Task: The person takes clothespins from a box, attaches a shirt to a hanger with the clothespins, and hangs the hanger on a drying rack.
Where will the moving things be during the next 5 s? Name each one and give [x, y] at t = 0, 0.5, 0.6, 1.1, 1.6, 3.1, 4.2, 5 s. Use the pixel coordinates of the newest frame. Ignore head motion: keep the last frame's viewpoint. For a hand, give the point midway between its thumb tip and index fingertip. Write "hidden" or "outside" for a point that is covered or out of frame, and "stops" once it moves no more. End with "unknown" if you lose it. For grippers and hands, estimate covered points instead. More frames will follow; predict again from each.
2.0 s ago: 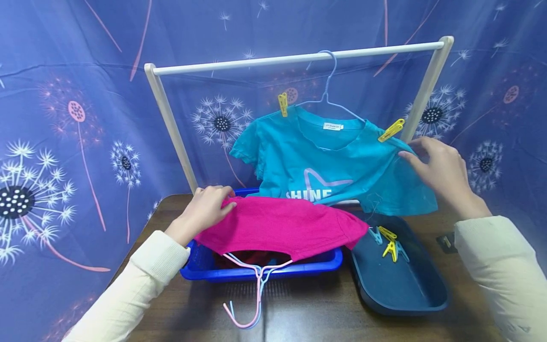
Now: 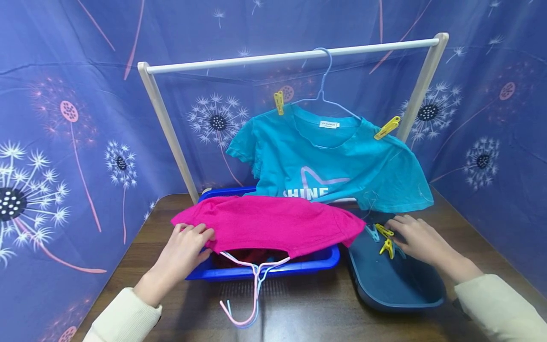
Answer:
magenta T-shirt: [273, 223] [273, 222] [273, 222] [274, 221] [273, 217] [275, 207] stops
pink wire hanger: [256, 269] [256, 267] [256, 266] [256, 262] [255, 250] [256, 220] [257, 204] [257, 189]
left hand: [212, 248] [211, 248] [211, 247] [211, 245] [209, 237] [211, 220] [212, 212] [213, 201]
right hand: [397, 236] [395, 245] [394, 245] [393, 251] [392, 253] [389, 256] [383, 258] [386, 245]

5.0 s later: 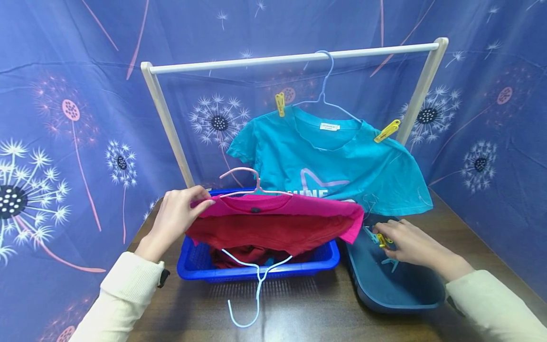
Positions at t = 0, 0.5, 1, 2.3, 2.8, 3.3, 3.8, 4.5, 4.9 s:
pink wire hanger: [258, 190] [259, 181] [258, 177] [258, 174] [258, 174] [258, 174] [258, 174] [258, 170] [258, 169]
yellow clothespin: [382, 240] [381, 232] [372, 211] [336, 189] [331, 187] [328, 186] stops
left hand: [214, 201] [216, 195] [216, 194] [217, 192] [217, 193] [218, 193] [217, 193] [208, 194] [197, 198]
right hand: [385, 246] [387, 238] [384, 214] [347, 188] [346, 182] [337, 185] stops

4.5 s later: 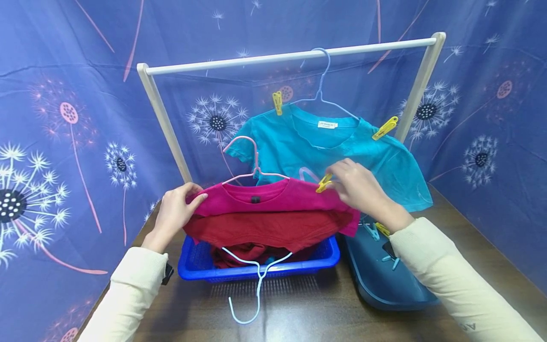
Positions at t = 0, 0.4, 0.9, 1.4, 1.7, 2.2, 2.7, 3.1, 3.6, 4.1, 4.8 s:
left hand: [207, 194] [196, 198] stops
right hand: [333, 181] [334, 179] [346, 179] [366, 193] [376, 205] [396, 225] [393, 250] [394, 262] [395, 267] [395, 267] [397, 259]

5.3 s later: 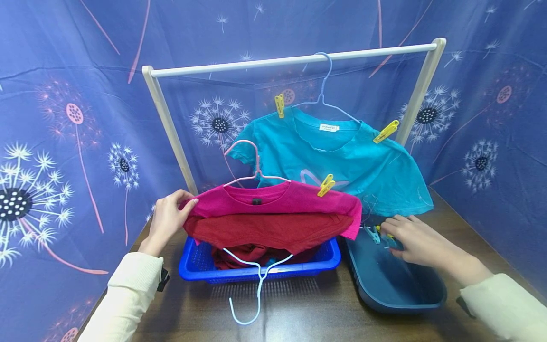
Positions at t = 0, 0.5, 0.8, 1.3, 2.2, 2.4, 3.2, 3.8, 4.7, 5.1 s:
magenta T-shirt: [273, 203] [273, 203] [273, 203] [273, 203] [272, 203] [268, 204] [295, 194] stops
light blue clothespin: [391, 242] [371, 230] [358, 227] [338, 225] [289, 224] [278, 222] [243, 208] [221, 195] [208, 186] [208, 188]
right hand: [393, 246] [371, 233] [360, 232] [342, 232] [292, 230] [282, 227] [245, 211] [221, 194] [210, 185] [206, 186]

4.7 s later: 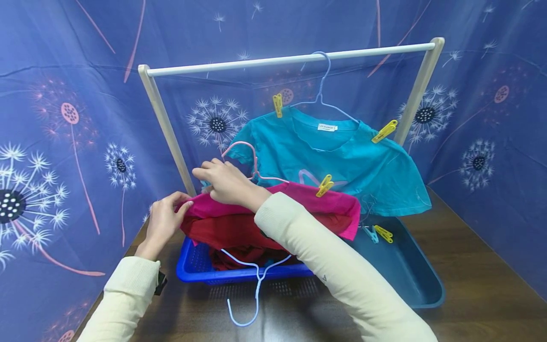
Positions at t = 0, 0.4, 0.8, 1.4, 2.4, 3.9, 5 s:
magenta T-shirt: [292, 194] [293, 195] [289, 196] [291, 195] [237, 204] [272, 204] [272, 203]
right hand: [207, 186] [204, 187] [202, 189] [209, 189] [248, 203] [346, 188] [346, 198]

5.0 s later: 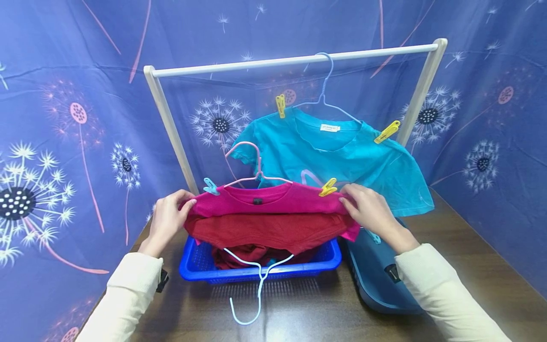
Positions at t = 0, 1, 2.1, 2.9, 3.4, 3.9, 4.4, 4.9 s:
magenta T-shirt: [273, 203] [272, 187] [282, 165] [284, 163] [286, 169] stops
pink wire hanger: [259, 174] [267, 138] [278, 86] [283, 87] [283, 95] stops
yellow clothespin: [328, 187] [337, 161] [354, 118] [353, 117] [352, 125] [347, 126] stops
light blue clothespin: [211, 186] [213, 153] [218, 106] [228, 104] [231, 112] [235, 115] stops
left hand: [196, 200] [195, 168] [197, 122] [206, 120] [212, 129] [221, 139] [230, 166] [220, 187]
right hand: [347, 199] [356, 175] [379, 133] [379, 132] [376, 139] [371, 139] [371, 142] [391, 149]

